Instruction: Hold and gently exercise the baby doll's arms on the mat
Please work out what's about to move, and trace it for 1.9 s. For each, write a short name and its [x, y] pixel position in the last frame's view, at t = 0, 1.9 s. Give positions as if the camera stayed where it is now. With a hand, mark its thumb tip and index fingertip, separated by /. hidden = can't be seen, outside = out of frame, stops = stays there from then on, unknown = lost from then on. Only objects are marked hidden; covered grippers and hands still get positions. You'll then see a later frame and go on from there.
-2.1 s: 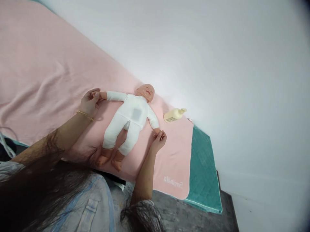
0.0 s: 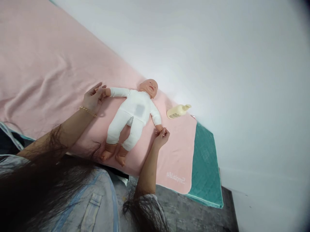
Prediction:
left hand: [103, 88]/[102, 84] [96, 88]/[91, 84]

